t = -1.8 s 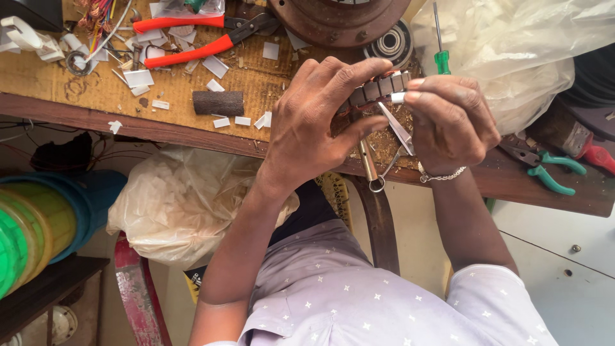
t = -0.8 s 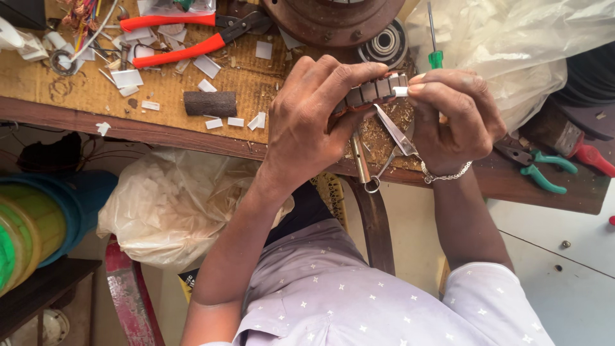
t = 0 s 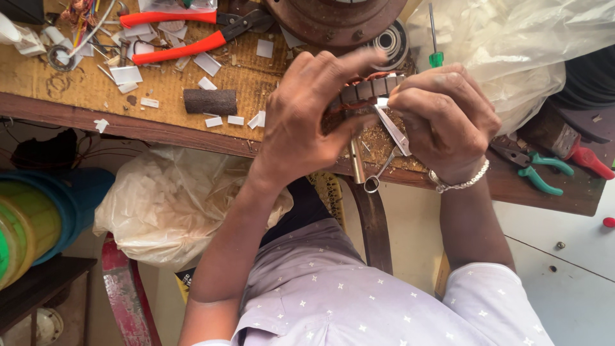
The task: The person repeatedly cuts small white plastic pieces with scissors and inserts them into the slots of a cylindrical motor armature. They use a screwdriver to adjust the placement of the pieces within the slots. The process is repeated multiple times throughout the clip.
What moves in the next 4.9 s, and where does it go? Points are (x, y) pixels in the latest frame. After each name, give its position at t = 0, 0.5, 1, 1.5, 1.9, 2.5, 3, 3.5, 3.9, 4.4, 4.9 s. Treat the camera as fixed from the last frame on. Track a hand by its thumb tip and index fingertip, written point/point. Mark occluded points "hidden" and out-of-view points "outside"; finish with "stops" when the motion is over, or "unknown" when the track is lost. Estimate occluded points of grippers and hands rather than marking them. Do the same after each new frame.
motor armature with copper windings: (365, 92) (364, 98) (368, 91) (365, 90) (363, 85) (353, 125) (355, 128) (360, 125) (363, 60) stops
small white plastic piece: (382, 102) (375, 110) (379, 100) (373, 100) (374, 97) (364, 144) (370, 158) hidden hidden hidden hidden
left hand: (374, 123)/(369, 60) (368, 115)/(364, 78) (378, 109)/(368, 70) (374, 105)/(362, 67) (371, 106)/(361, 63) (365, 159)/(362, 104) (375, 165)/(354, 127) (380, 153)/(358, 122) (357, 90)/(346, 37) (356, 83)/(364, 22) (363, 75)/(376, 31)
right hand: (390, 95)/(399, 96) (381, 110)/(391, 105) (380, 98)/(393, 94) (375, 103)/(380, 97) (382, 103)/(383, 93) (361, 151)/(392, 96) (365, 159)/(385, 129) (370, 153)/(388, 132) (393, 47)/(397, 18) (402, 69)/(411, 29) (385, 86)/(389, 63)

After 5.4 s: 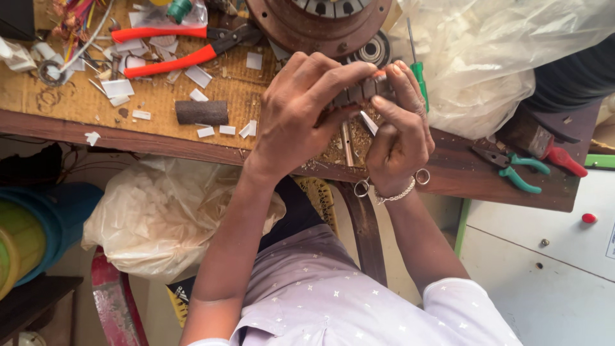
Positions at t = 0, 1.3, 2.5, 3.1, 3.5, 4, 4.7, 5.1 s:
motor armature with copper windings: (363, 90) (349, 105) stops
steel scissors: (374, 129) (386, 158) (446, 172) (340, 217) (335, 212) (415, 192) (441, 157) (441, 157)
small white plastic piece: (227, 130) hidden (219, 196) (330, 183) (325, 181) (323, 175) (366, 211) (365, 210)
left hand: (357, 104)/(369, 66) (231, 128)/(230, 121) (213, 198)/(220, 197) (323, 183)/(324, 177) (322, 181)/(322, 179) (314, 175)/(321, 165) (358, 217)/(358, 196) (357, 221)/(364, 217)
right hand: (397, 110)/(380, 102) (382, 183)/(412, 165) (405, 223)/(408, 193) (341, 270)/(328, 230) (339, 263)/(329, 233) (405, 231)/(406, 199) (365, 214)/(369, 203) (369, 204)/(382, 188)

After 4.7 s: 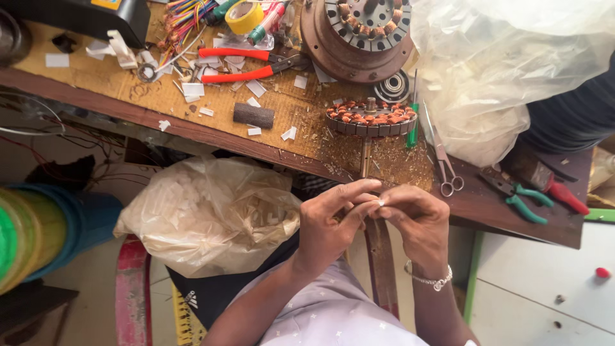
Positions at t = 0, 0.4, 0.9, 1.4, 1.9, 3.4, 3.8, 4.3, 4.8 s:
motor armature with copper windings: (371, 119) (371, 119) (371, 119) (371, 119) (375, 117) (370, 94) (373, 94) (372, 93) (372, 88)
small white plastic piece: (381, 202) (380, 203) (386, 218) (408, 171) (397, 126) (379, 101) (380, 99) (380, 99) (378, 93)
left hand: (374, 203)/(374, 184) (373, 210)/(379, 202) (381, 222)/(385, 212) (383, 188)/(383, 170) (374, 128)/(380, 102) (374, 104)/(371, 79) (380, 106)/(377, 77) (382, 105)/(375, 78) (379, 101)/(372, 75)
right hand: (379, 211)/(382, 200) (382, 205)/(394, 189) (390, 217)/(393, 185) (413, 171)/(423, 166) (395, 125)/(407, 125) (391, 106)/(389, 102) (389, 107)/(386, 103) (386, 104)/(387, 102) (396, 104)/(386, 99)

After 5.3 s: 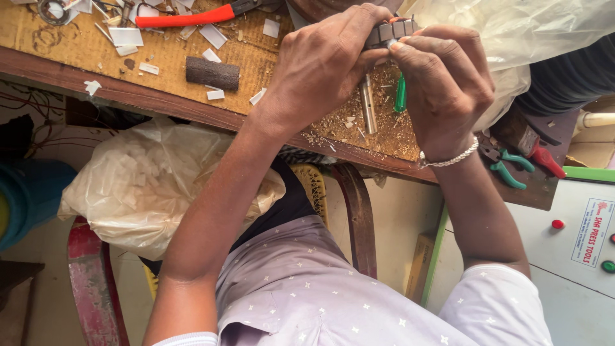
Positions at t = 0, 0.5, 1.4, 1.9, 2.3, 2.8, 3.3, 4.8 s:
motor armature with copper windings: (382, 34) (370, 92) (379, 90) (385, 86) (384, 86) (385, 75) (392, 84) (378, 71)
steel scissors: (455, 149) (455, 149) (455, 149) (455, 149) (455, 149) (455, 149) (455, 149) (436, 101)
small white plastic piece: (392, 44) (375, 108) (381, 107) hidden hidden hidden hidden hidden
left hand: (382, 54)/(381, 13) (370, 116)/(382, 74) (384, 111)/(373, 73) (387, 109)/(375, 79) (374, 104)/(383, 70) (366, 94)/(396, 58) (385, 91)/(413, 73) (270, 104)/(251, 71)
right hand: (399, 55)/(393, 45) (370, 115)/(395, 84) (376, 105)/(396, 79) (388, 104)/(398, 85) (387, 134)/(421, 81) (373, 125)/(395, 93) (408, 110)/(405, 108) (449, 129)/(445, 118)

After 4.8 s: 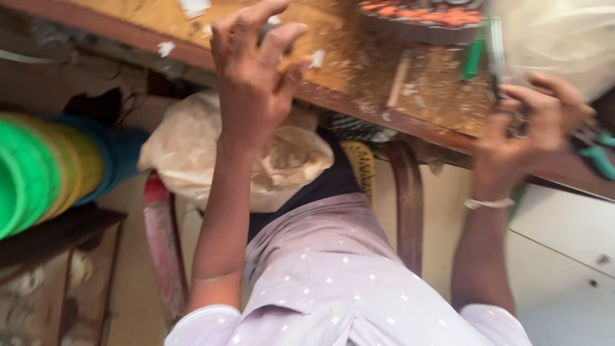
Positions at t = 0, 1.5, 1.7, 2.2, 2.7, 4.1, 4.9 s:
steel scissors: (498, 77) (506, 141) (519, 161) (415, 152) (412, 144) (501, 92) (501, 92)
small white plastic piece: hidden (273, 91) (300, 84) (408, 117) (414, 115) (436, 141) (451, 126)
short dark brown cylinder: (267, 35) (283, 51) stops
left hand: (313, 64)/(298, 30) (259, 100)/(262, 94) (296, 91)/(295, 82) (397, 119)/(406, 109) (406, 113)/(410, 110) (428, 143)/(435, 127) (425, 150)/(440, 123)
right hand: (510, 111)/(507, 98) (495, 191)/(533, 152) (492, 191)/(514, 156) (389, 218)/(382, 172) (387, 213)/(379, 176) (435, 151)/(452, 128) (454, 118)/(470, 119)

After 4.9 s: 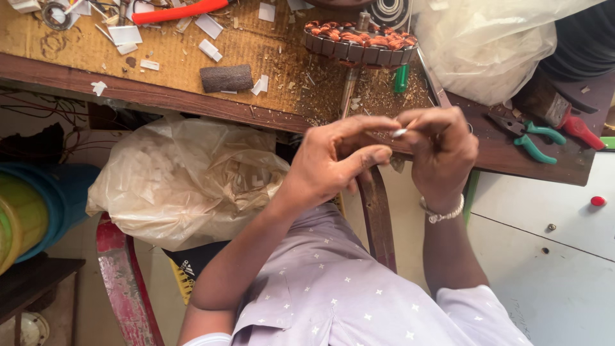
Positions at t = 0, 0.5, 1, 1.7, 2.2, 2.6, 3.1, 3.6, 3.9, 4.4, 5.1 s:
motor armature with copper windings: (360, 44) (367, 47) (364, 35) (361, 17) (367, 19) (381, 9) (382, 11) (379, 16) (378, 28) (369, 52) (370, 55)
small white plastic piece: (400, 132) (408, 69) (397, 50) (387, 29) (394, 28) (393, 21) (394, 23) (391, 30) (390, 42) (378, 74) (378, 76)
left hand: (380, 159)/(389, 131) (373, 70)/(379, 29) (376, 54)/(372, 14) (376, 37)/outside (374, 40)/outside (385, 31)/outside (387, 33)/outside (386, 40)/outside (382, 52)/(386, 6) (383, 90)/(375, 16) (384, 82)/(363, 37)
right hand: (400, 124)/(415, 123) (414, 65)/(425, 65) (401, 49)/(408, 50) (389, 26)/(396, 26) (395, 28)/(404, 23) (400, 28)/(400, 21) (398, 26)/(397, 26) (397, 36)/(402, 35) (387, 46)/(392, 45) (370, 78)/(389, 29) (376, 80)/(389, 36)

